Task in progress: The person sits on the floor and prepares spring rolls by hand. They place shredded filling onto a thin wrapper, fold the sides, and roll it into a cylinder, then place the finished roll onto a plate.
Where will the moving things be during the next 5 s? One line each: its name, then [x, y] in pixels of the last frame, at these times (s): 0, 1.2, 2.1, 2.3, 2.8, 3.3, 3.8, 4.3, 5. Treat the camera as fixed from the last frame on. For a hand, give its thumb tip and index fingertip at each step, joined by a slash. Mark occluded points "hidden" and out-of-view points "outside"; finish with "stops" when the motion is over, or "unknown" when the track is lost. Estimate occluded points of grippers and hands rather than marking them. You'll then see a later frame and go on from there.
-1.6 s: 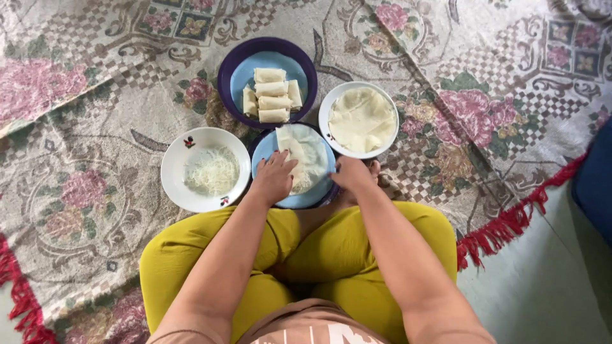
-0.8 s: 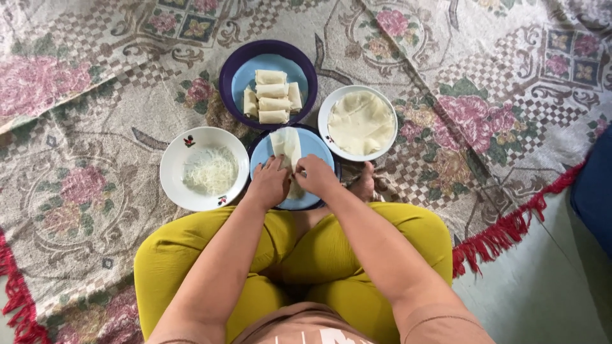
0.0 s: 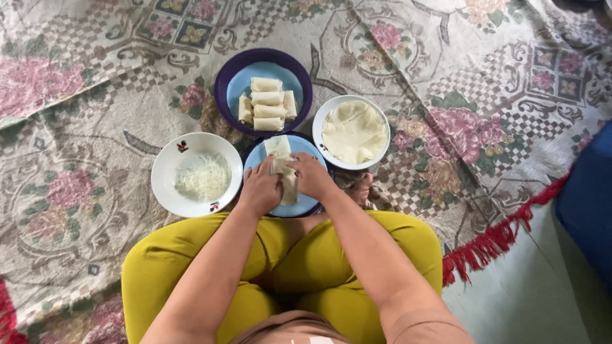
left hand: [281, 183]/[283, 177] [281, 189]/[287, 178] [278, 190]/[288, 181] [277, 190]/[284, 187] [276, 189]/[288, 182] [278, 189]/[284, 190] [277, 203]/[285, 187] [285, 205]/[280, 193] [280, 183]/[281, 176]
right hand: [299, 170]/[286, 164] [302, 192]/[292, 185] [305, 186]/[291, 172] [305, 181]/[287, 161] [296, 178]/[288, 158] [307, 187]/[298, 189] [309, 197]/[308, 198] [305, 192]/[297, 195] [298, 179]/[295, 178]

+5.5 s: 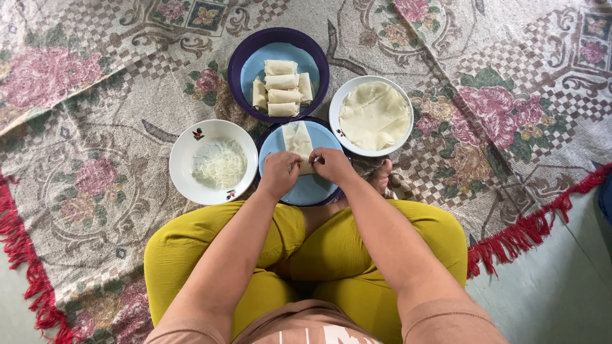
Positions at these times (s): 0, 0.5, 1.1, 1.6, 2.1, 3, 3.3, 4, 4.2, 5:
left hand: [296, 163]/[301, 161] [294, 160]/[299, 160] [299, 176]/[298, 166] [297, 178]/[296, 167] [291, 171]/[292, 164] [294, 168]/[294, 162] [293, 164]/[292, 160] [290, 168]/[289, 169] [293, 174]/[291, 165] [288, 160]/[292, 153]
right hand: [314, 163]/[310, 162] [311, 158]/[303, 157] [306, 172]/[309, 166] [306, 174]/[306, 163] [309, 164]/[304, 158] [306, 158]/[305, 156] [306, 166]/[306, 157] [308, 168]/[307, 163] [308, 170]/[306, 162] [307, 154]/[303, 141]

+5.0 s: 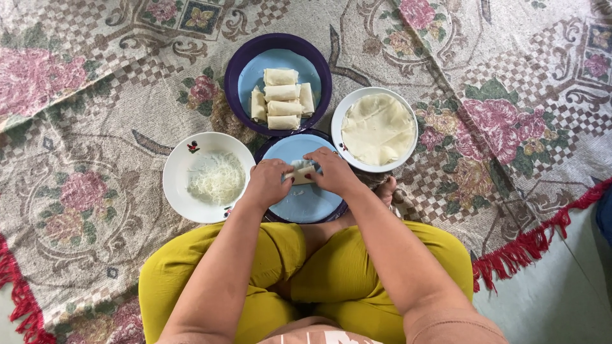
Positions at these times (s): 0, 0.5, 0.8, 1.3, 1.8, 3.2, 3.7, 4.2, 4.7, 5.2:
filled spring roll wrapper: [301, 174] [300, 173] [300, 172] [301, 177] [299, 182] [300, 158] [296, 159] [295, 155] [290, 108] [280, 80]
left hand: [289, 177]/[293, 168] [291, 170]/[291, 161] [290, 171]/[290, 163] [289, 175]/[293, 170] [291, 182]/[295, 176] [292, 146]/[293, 148] [291, 147]/[291, 153] [297, 151]/[293, 149] [271, 129]/[267, 122] [273, 128]/[274, 126]
right hand: [309, 172]/[305, 157] [306, 167]/[301, 157] [306, 167]/[300, 163] [305, 177]/[300, 170] [304, 184]/[300, 177] [300, 161]/[299, 149] [300, 162]/[300, 149] [301, 157]/[302, 143] [300, 106]/[300, 98] [287, 74]/[288, 70]

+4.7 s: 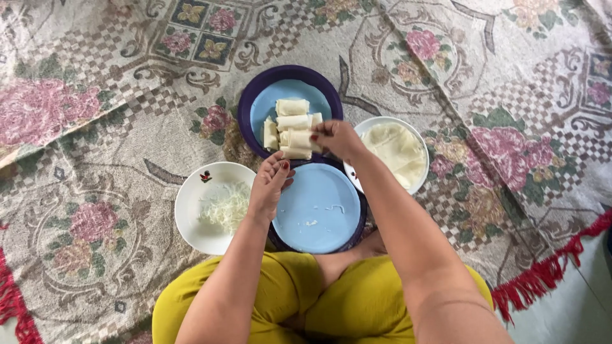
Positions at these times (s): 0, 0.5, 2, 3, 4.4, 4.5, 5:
filled spring roll wrapper: [302, 140] [291, 109] [299, 114] stops
thin round wrapper: [395, 153] [395, 153] [395, 153] [388, 154] [386, 156] [383, 154] [329, 202]
left hand: [286, 163]/[280, 155] [288, 162]/[287, 158] [298, 173]/[300, 179] [283, 198]/[285, 201] [300, 204]/[299, 204] [304, 207]/[305, 207] [302, 201]/[317, 207]
right hand: [313, 138]/[312, 130] [298, 104]/[299, 101] [391, 191]/[393, 181] [409, 186]/[406, 177] [406, 157]/[403, 156] [402, 155]/[401, 152] [353, 183]/[349, 181]

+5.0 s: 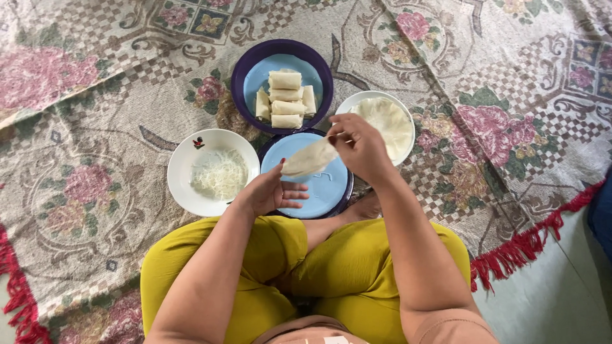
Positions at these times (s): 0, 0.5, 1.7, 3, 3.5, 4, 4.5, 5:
thin round wrapper: [311, 158] [306, 172] [304, 170] stops
left hand: [287, 161]/[302, 171] [289, 188]/[279, 177] [274, 185]/[270, 186] [281, 185]/[269, 174] [281, 181]/[271, 179] [278, 167]/[274, 173] [277, 166]/[276, 174] [282, 170]/[279, 165]
right hand: [333, 137]/[328, 134] [346, 166]/[328, 163] [301, 193]/[286, 177] [297, 190]/[283, 177] [302, 191]/[283, 182] [287, 204]/[283, 178] stops

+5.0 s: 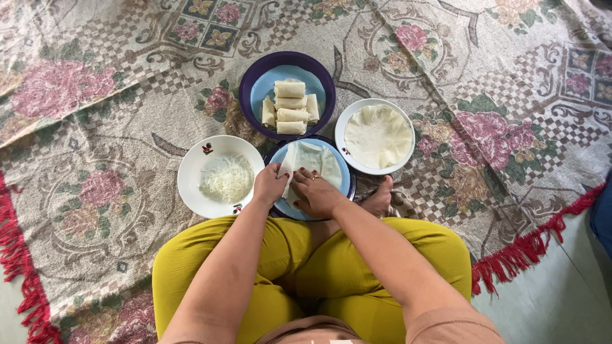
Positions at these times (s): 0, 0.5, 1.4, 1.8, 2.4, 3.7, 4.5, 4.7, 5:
left hand: [287, 174]/[284, 170] [284, 179]/[277, 176] [280, 183]/[276, 179] [283, 188]/[278, 181] [283, 178]/[275, 187] [311, 202]/[306, 180] [288, 190]/[279, 169] [244, 177]/[240, 166] [228, 187]/[223, 179]
right hand: [293, 204]/[290, 184] [297, 205]/[289, 189] [293, 213]/[286, 192] [296, 209]/[289, 194] [293, 206]/[288, 182] [328, 201]/[320, 191] [321, 214]/[319, 193] [324, 214]/[318, 197] [317, 214]/[315, 197]

